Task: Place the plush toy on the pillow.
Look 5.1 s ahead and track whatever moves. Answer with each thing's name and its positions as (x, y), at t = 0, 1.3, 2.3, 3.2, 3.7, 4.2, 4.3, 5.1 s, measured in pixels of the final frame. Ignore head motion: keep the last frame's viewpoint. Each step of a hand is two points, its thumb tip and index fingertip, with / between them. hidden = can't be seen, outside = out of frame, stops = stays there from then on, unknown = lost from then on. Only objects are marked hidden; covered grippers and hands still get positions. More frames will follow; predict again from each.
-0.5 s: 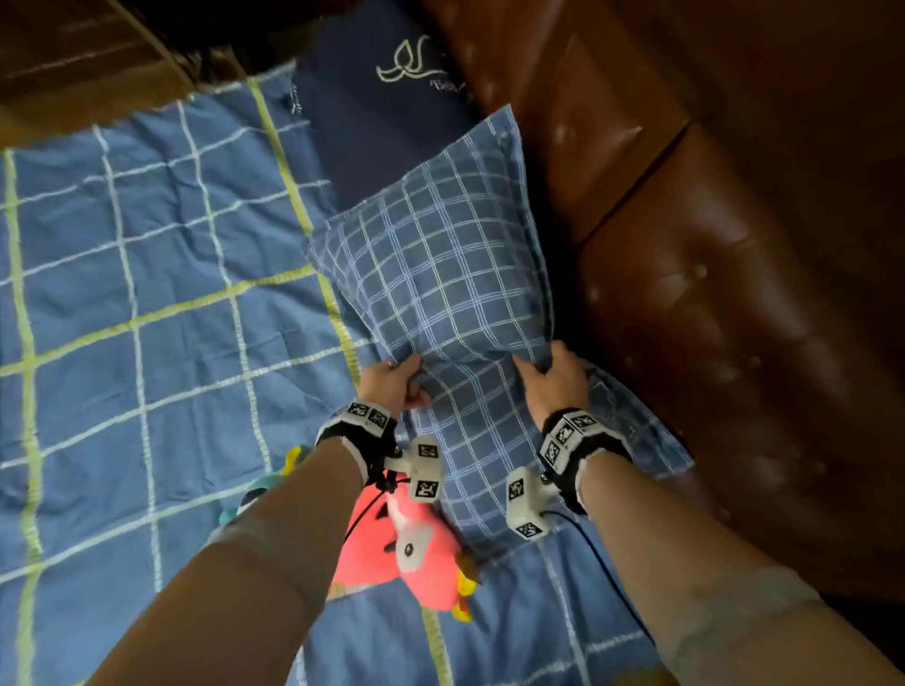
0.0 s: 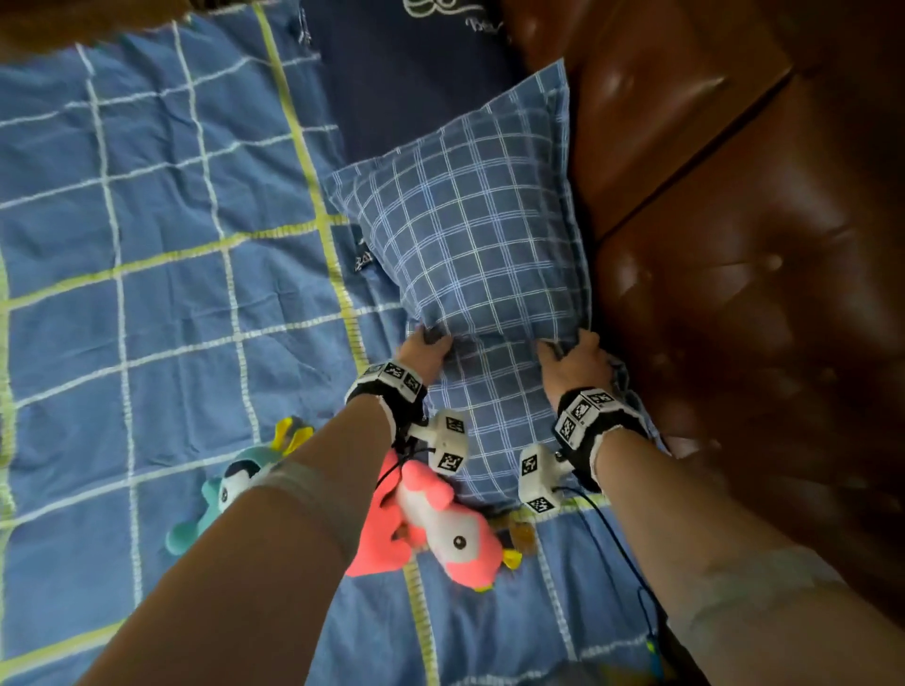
blue plaid pillow: (488, 300) (501, 305) (518, 358) stops
pink plush with yellow antennae: (452, 535) (452, 535) (436, 562) (678, 603) (695, 617) (662, 558) (646, 567) (628, 546)
pink plush with purple ears: (376, 523) (376, 523) (356, 535) (555, 555) (599, 557) (573, 563) (556, 535) (543, 506)
left hand: (453, 335)/(437, 340) (456, 321)/(447, 332) (398, 539)/(359, 516) (565, 595)/(515, 552) (586, 602)/(565, 552) (596, 591)/(577, 527) (569, 553)/(537, 504) (569, 543)/(526, 480)
right hand: (549, 343)/(579, 338) (553, 307)/(570, 302) (429, 589)/(470, 541) (654, 600)/(736, 555) (657, 616)/(697, 576) (605, 575)/(615, 548) (614, 567)/(644, 525) (653, 570)/(630, 507)

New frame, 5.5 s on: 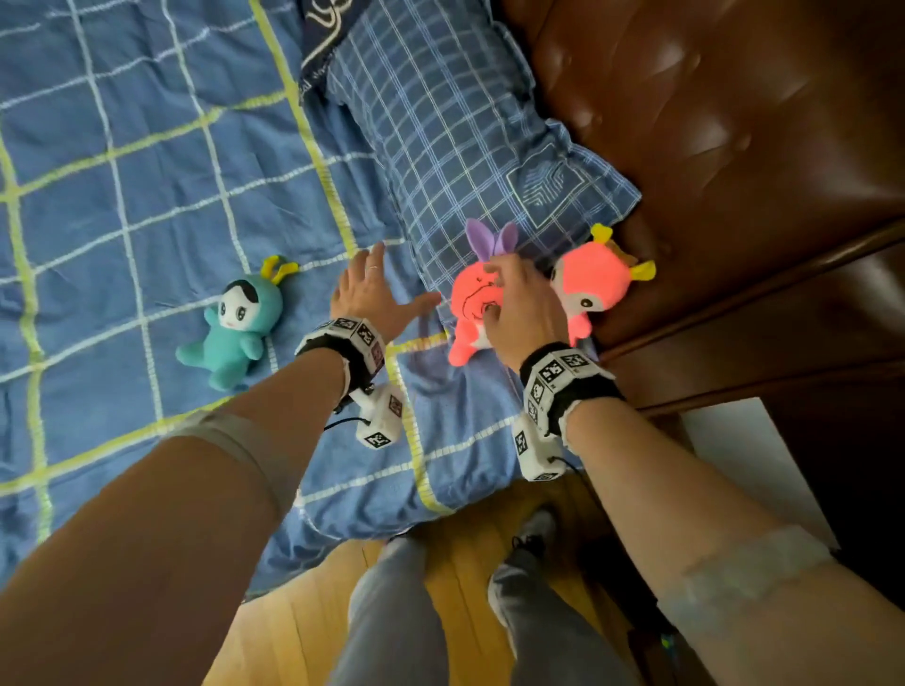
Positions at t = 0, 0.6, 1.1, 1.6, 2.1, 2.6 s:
teal plush toy: (239, 328) (233, 313) (271, 335) (420, 380) (573, 355) (557, 360)
left hand: (438, 294)/(376, 243) (260, 344)/(210, 323) (259, 346)/(245, 340) (405, 378)/(393, 369) (498, 353)/(451, 304) (487, 345)/(484, 342)
right hand: (495, 310)/(489, 268) (318, 359)/(327, 330) (301, 335)/(328, 330) (418, 375)/(449, 348) (576, 350)/(621, 367) (583, 361)/(601, 364)

